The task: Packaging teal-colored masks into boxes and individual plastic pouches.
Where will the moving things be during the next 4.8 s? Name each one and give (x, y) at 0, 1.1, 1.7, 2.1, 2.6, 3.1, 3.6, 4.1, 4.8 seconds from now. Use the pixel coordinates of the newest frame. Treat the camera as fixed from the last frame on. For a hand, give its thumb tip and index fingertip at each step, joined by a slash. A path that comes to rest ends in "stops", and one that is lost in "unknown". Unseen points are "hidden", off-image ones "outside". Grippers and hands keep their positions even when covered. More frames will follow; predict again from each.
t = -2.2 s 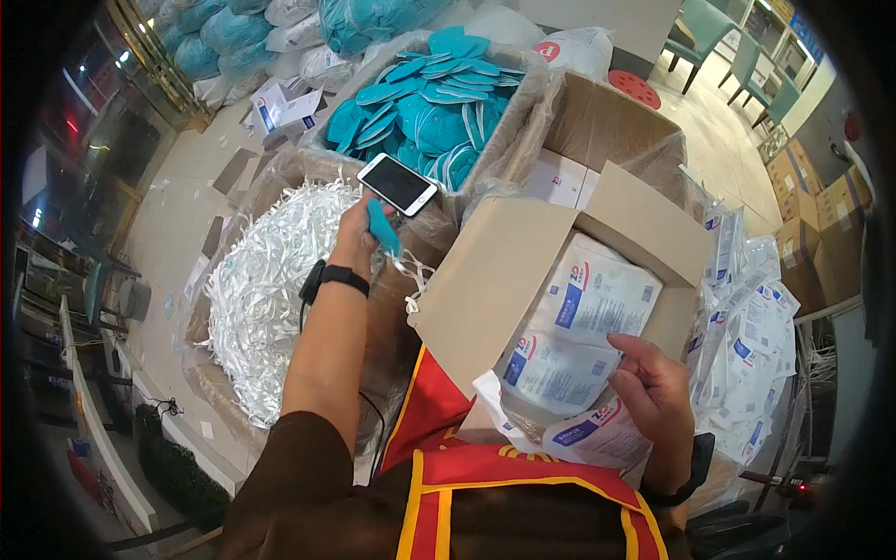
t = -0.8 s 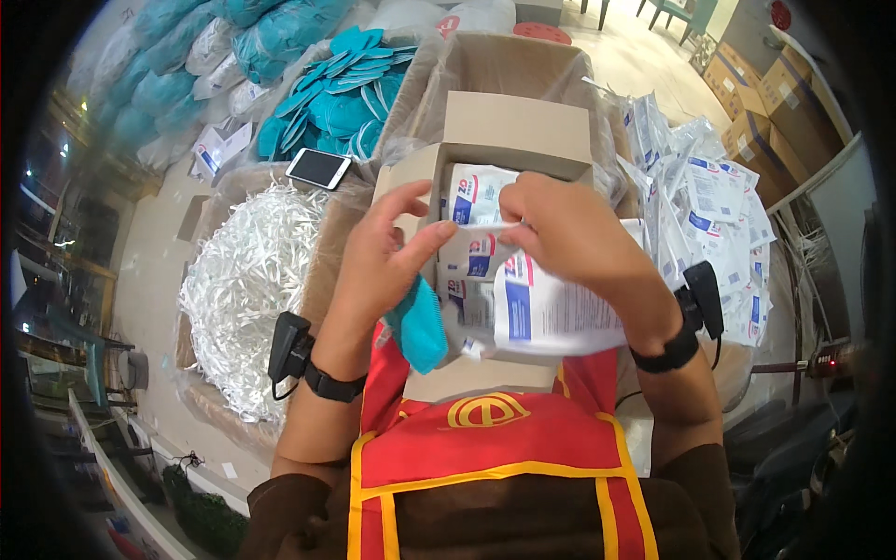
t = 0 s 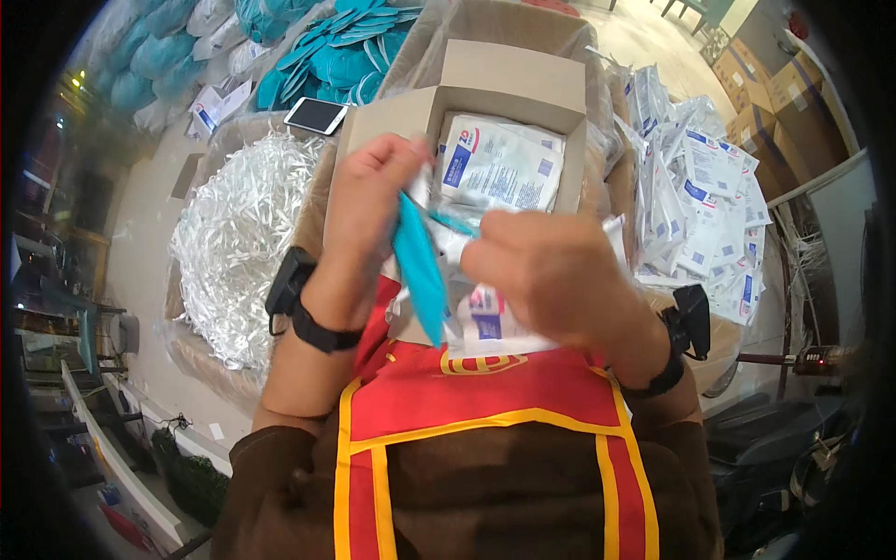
bunch of teal masks: (420, 266) (357, 302) (326, 256) (357, 273) (419, 276) (440, 288) (433, 298) (396, 273) (434, 306)
torn white mask pouch: (497, 319) (604, 290) (544, 253) (540, 231) (558, 304) (547, 321) (532, 325) (486, 340) (538, 333)
white printed mask pouch: (451, 245) (540, 235) (476, 217) (490, 204) (498, 253) (483, 262) (469, 266) (473, 270) (480, 276)
teal folded mask: (454, 223) (445, 174) (328, 250) hidden hidden hidden hidden hidden hidden
pair of white mask pouches: hidden hidden (463, 151) (466, 162) (465, 197) (470, 206) (481, 179) (470, 225) (465, 221)
left hand: (424, 138)/(428, 165) (373, 202)/(367, 198) (255, 156)/(288, 203) (335, 159)/(331, 203) (442, 188)/(440, 180) (454, 205)/(451, 186) (450, 196)/(441, 197) (418, 177)/(412, 175) (461, 217)/(454, 217)
right hand: (495, 276)/(488, 269) (622, 192)/(623, 195) (485, 162)/(497, 156) (501, 164)/(509, 150) (506, 201)/(520, 193) (484, 216)/(490, 200) (480, 227)/(477, 215) (512, 317)/(509, 307) (487, 226)/(497, 220)

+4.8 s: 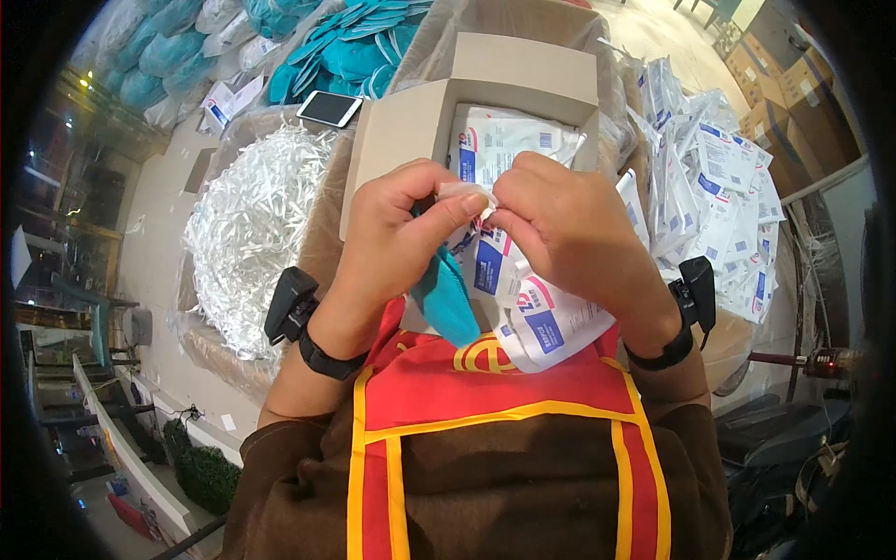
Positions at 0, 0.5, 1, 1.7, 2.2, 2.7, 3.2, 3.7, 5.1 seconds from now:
bunch of teal masks: (447, 295) (382, 280) (373, 285) (414, 331) (407, 296) (430, 312) (427, 319) (432, 314) (445, 275)
torn white mask pouch: (550, 325) (529, 350) (559, 325) (541, 353) (573, 336) (560, 345) (558, 345) (582, 331) hidden
white printed mask pouch: (493, 266) (482, 326) (513, 262) (482, 312) (538, 283) (524, 305) (518, 308) (538, 290) hidden
pair of white mask pouches: (479, 210) (488, 211) (495, 182) (520, 205) (512, 195) (534, 245) (522, 244) (497, 243) (737, 175)
pair of teal folded masks: hidden (485, 208) (522, 174) (502, 184) (488, 190) (548, 230) (541, 232) (525, 229) (502, 152)
left hand: (474, 207)/(468, 207) (409, 136)/(413, 136) (391, 193)/(390, 141) (455, 266)/(486, 235) (433, 222)/(434, 176) (451, 252)/(455, 215) (465, 252)/(443, 183) (455, 255)/(470, 221) (449, 165)/(435, 157)
right hand: (501, 216)/(510, 210) (531, 291)/(532, 282) (543, 219)/(551, 215) (504, 276)/(488, 264) (572, 227)/(577, 191) (603, 274)/(614, 240) (599, 279)/(603, 243) (587, 247)/(587, 233) (779, 183)/(789, 183)

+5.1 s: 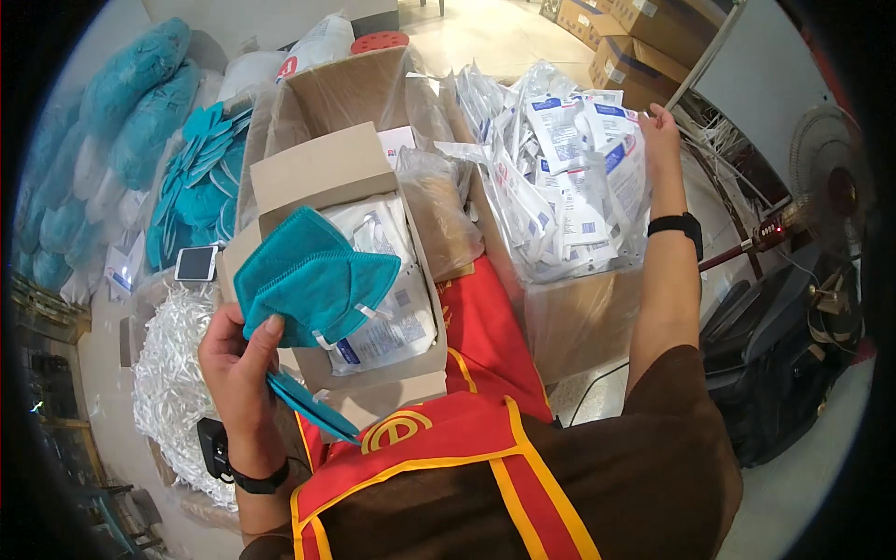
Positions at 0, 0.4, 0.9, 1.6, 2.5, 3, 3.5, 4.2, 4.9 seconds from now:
bunch of teal masks: (314, 409) (331, 409) (321, 406) (308, 406) (298, 362) (331, 268) (325, 293) (317, 309) (285, 279)
pair of white mask pouches: (588, 133) (562, 149) (577, 198) (594, 270) (567, 210) hidden hidden hidden hidden
pair of teal folded masks: (311, 280) (331, 296) (334, 289) (326, 285) (307, 256) (315, 201) (304, 217) (306, 215) (268, 176)
left hand: (272, 318)/(260, 314) (293, 324)/(276, 324) (293, 323)/(281, 320) (287, 322)/(275, 316) (270, 283)/(256, 281) (297, 192)/(277, 194) (278, 216)/(263, 220) (269, 218)/(256, 215) (256, 165)/(231, 163)
right hand: (635, 115)/(646, 107) (570, 175)/(577, 160) (634, 134)/(628, 125) (608, 257)/(614, 242) (549, 192)/(552, 157) (499, 209)/(500, 191) (510, 190)/(510, 183) (590, 204)/(600, 168) (559, 219)/(558, 215)

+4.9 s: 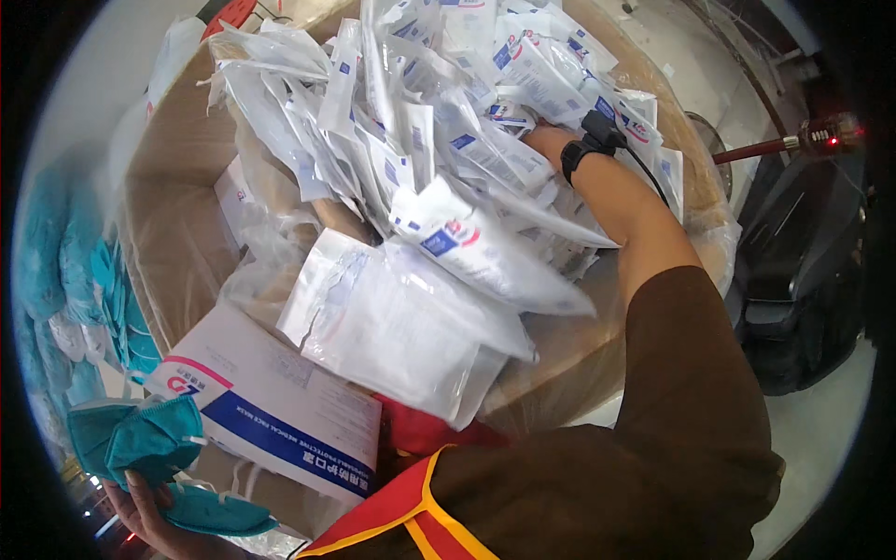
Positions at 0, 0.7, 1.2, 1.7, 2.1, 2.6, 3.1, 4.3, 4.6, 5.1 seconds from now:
bunch of teal masks: (217, 512) (244, 549) (242, 544) (217, 523) (228, 537) (244, 539) outside outside outside outside
pair of teal folded masks: (137, 438) (149, 489) (158, 485) (148, 455) (152, 483) (155, 490) (179, 532) (200, 536) (175, 527) (163, 523)
left hand: (126, 470)/(116, 457) (151, 531)/(142, 521) (150, 519)/(141, 510) (129, 484)/(120, 474) (143, 512)/(134, 498) (155, 528)/(143, 514) outside/(168, 554) (200, 551)/(192, 539) (175, 535)/(172, 527) (153, 540)/(149, 519)
right hand: (516, 153)/(515, 141) (596, 119)/(579, 90) (525, 276)/(464, 215) (434, 166)/(438, 141) (413, 150)/(414, 124) (443, 152)/(428, 133) (500, 314)/(485, 269) (241, 545)/(232, 525) outside/(275, 546) (183, 545)/(152, 526)

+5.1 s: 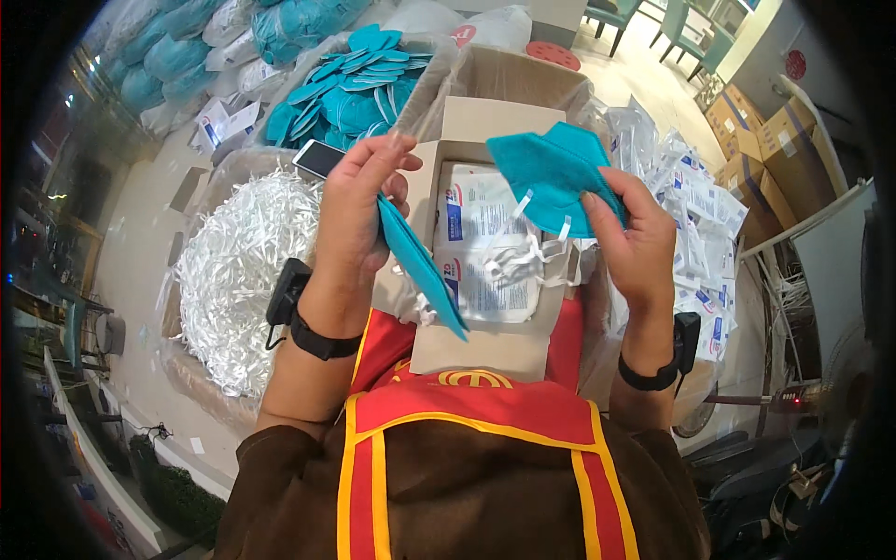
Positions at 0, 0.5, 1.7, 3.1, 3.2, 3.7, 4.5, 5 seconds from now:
bunch of teal masks: (420, 266) (452, 265) (431, 245) (435, 275) (439, 282) (458, 289) (407, 278) (442, 305)
pair of teal folded masks: (556, 179) (476, 254) (440, 250) hidden hidden hidden hidden hidden
pair of white mask pouches: (483, 207) (483, 207) (483, 207) (499, 230) (502, 235) (506, 219) (483, 260) (515, 265)
left hand: (387, 137)/(409, 138) (424, 148)/(442, 170) (372, 185)/(392, 213) (464, 208)/(458, 207) (466, 209)/(454, 214) (474, 221)/(448, 232) (423, 188)/(414, 204) (484, 241)/(479, 237)
right hand: (589, 204)/(593, 177) (483, 285)/(476, 233) (451, 283)/(470, 249) (520, 211)/(514, 187) (520, 222)/(510, 189) (521, 245)/(519, 221) (534, 399)/(532, 388) (509, 252)/(509, 230)

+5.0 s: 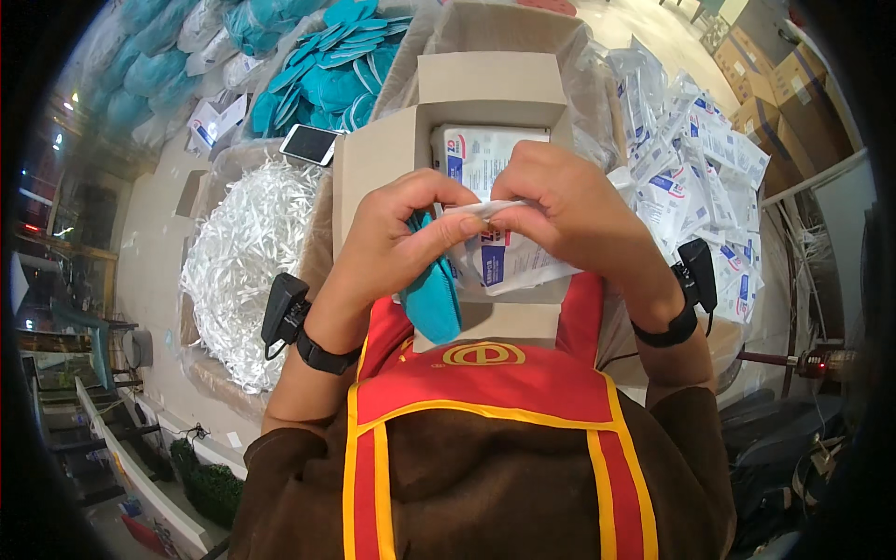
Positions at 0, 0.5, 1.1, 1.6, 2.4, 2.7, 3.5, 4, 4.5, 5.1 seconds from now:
bunch of teal masks: (431, 294) (454, 293) (392, 261) (430, 317) (437, 280) (386, 287) (474, 285) (428, 253) (419, 287) (428, 267)
pair of white mask pouches: (507, 245) (500, 253) (524, 242) (541, 271) (525, 231) (694, 212) (703, 234) (703, 234) hidden hidden
pair of teal folded masks: hidden hidden hidden hidden hidden (440, 172) (532, 199) (492, 172) (511, 203) (518, 181)
left hand: (472, 218)/(468, 213) (465, 187)/(461, 202) (404, 185)/(397, 150) (487, 272)/(487, 220) (453, 240)/(459, 213) (380, 192)/(372, 176) (505, 201)/(482, 194) (410, 148)/(407, 149) (432, 169)/(440, 163) (404, 136)/(437, 144)
right hand: (503, 226)/(501, 201) (500, 231)/(504, 226) (549, 213)/(565, 207) (537, 204)/(541, 197) (596, 228)/(593, 210) (717, 252)/(714, 245) (581, 199)/(585, 150) (579, 208)/(579, 169) (590, 210)/(591, 157) (580, 169)/(579, 160)

